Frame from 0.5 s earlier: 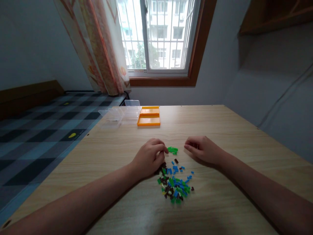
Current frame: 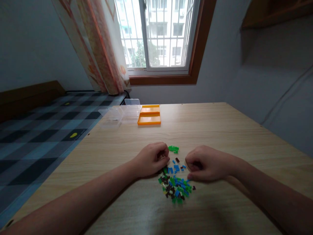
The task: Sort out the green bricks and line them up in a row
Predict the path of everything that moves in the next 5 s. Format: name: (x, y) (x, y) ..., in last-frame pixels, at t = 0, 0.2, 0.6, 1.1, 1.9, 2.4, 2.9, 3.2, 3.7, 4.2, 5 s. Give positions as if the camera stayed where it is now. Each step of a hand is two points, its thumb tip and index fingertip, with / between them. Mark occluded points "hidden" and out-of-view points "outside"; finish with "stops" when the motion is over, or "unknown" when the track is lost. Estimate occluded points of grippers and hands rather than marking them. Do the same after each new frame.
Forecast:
small green brick: hidden hidden hidden hidden hidden hidden (175, 172) (184, 150) (183, 151) (183, 152) (178, 150)
left hand: (167, 159)/(165, 160) (169, 158)/(162, 159) (166, 172)/(163, 166) (166, 173)/(170, 171) (164, 147)/(167, 144) (163, 145)/(167, 143) (163, 146)/(166, 146) (162, 166)/(154, 159) (157, 180)/(158, 165) (157, 156)/(151, 151) (163, 157)/(167, 159)
right hand: (191, 178)/(200, 173) (191, 179)/(199, 173) (188, 170)/(193, 168) (187, 168)/(188, 168) (175, 189)/(172, 186) (175, 179)/(173, 179) (176, 171)/(175, 172) (184, 147)/(183, 150) (185, 145)/(182, 145) (187, 151)/(185, 154) (183, 157)/(178, 159)

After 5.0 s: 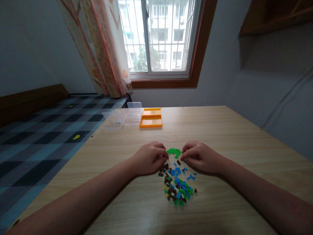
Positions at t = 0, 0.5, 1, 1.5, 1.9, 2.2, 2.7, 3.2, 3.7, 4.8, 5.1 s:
left hand: (165, 159)/(169, 162) (165, 161)/(175, 162) (166, 158)/(174, 153) (166, 161)/(168, 161) (169, 175)/(163, 164) (164, 162)/(159, 159) (164, 152)/(158, 152) (165, 155)/(160, 157) (164, 161)/(162, 161) (172, 171)/(173, 175) (173, 172)/(176, 174)
right hand: (184, 159)/(179, 162) (182, 161)/(176, 162) (182, 157)/(176, 158) (185, 158)/(176, 159) (185, 175)/(172, 177) (174, 177)/(170, 177) (170, 180)/(166, 181) (185, 155)/(183, 159) (185, 148)/(182, 149) (201, 180)/(204, 186) (194, 178)/(194, 185)

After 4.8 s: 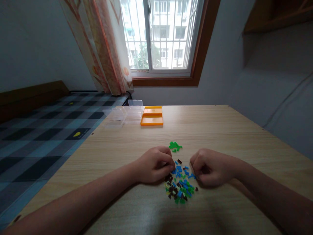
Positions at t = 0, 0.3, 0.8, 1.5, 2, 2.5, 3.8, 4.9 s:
pinch of green bricks: hidden hidden hidden hidden hidden (192, 182) (195, 173) (196, 172)
left hand: (174, 169)/(174, 173) (175, 170)/(178, 172) (170, 172)/(181, 173) (167, 178)/(179, 183) (170, 185)/(187, 179) (172, 185)/(185, 183) (168, 161)/(177, 160) (167, 160)/(174, 161)
right hand: (203, 179)/(206, 184) (196, 177)/(195, 183) (190, 173)/(184, 175) (192, 179)/(187, 182) (198, 174)/(194, 178) (197, 180)/(192, 182) (198, 178)/(189, 176) (200, 174)/(195, 176)

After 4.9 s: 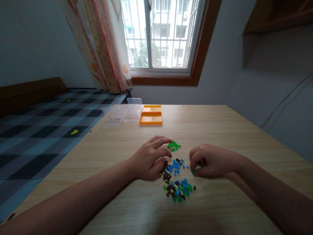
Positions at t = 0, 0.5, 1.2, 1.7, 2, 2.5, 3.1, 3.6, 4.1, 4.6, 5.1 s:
pinch of green bricks: (194, 171) (182, 151) (180, 150) (180, 150) (180, 150) hidden hidden hidden hidden hidden hidden
small green brick: hidden hidden hidden hidden hidden hidden hidden (187, 176) (189, 158) (186, 156) (186, 156)
left hand: (165, 159)/(172, 159) (165, 158)/(173, 158) (161, 153)/(167, 156) (163, 154)/(168, 156) (162, 154)/(167, 158) (166, 156)/(168, 159) (166, 157)/(168, 160) (172, 172)/(177, 174) (177, 187)/(186, 185) (168, 155)/(176, 161) (164, 149)/(172, 154)
right hand: (198, 173)/(192, 175) (183, 152)/(180, 152) (193, 147)/(196, 149) (187, 150)/(188, 151) (187, 150)/(186, 152) (197, 191)/(199, 185) (192, 175)/(188, 178) (191, 176)/(188, 180) (193, 159)/(189, 162) (192, 173)/(188, 175) (191, 183)/(186, 187)

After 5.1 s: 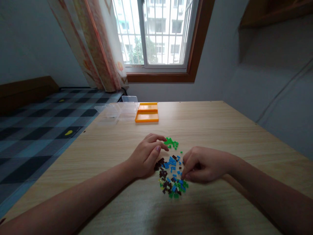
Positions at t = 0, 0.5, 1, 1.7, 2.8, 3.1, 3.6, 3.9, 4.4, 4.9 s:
pinch of green bricks: hidden hidden hidden (186, 185) (188, 181) (190, 181) (191, 175) stops
right hand: (187, 179)/(182, 184) (186, 151)/(180, 151) (182, 152)/(180, 155) (186, 163)/(183, 165) (194, 188)/(186, 181) (193, 183)/(189, 186) (195, 180)/(188, 177) (193, 190)/(187, 180) (192, 182)/(189, 180) (194, 180)/(185, 180)

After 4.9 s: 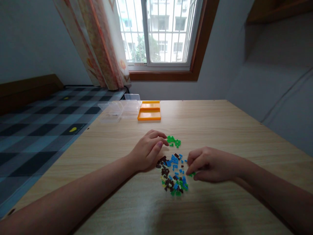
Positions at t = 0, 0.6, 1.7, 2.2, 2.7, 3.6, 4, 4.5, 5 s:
pinch of green bricks: (192, 175) (193, 160) (182, 143) stops
right hand: (196, 179)/(187, 178) (194, 160)/(190, 161) (190, 176)/(186, 178) (189, 178)/(185, 181) (191, 181)/(183, 183) (194, 179)/(187, 183) (191, 185)/(189, 191) (190, 148)/(186, 149) (189, 148)/(185, 149)

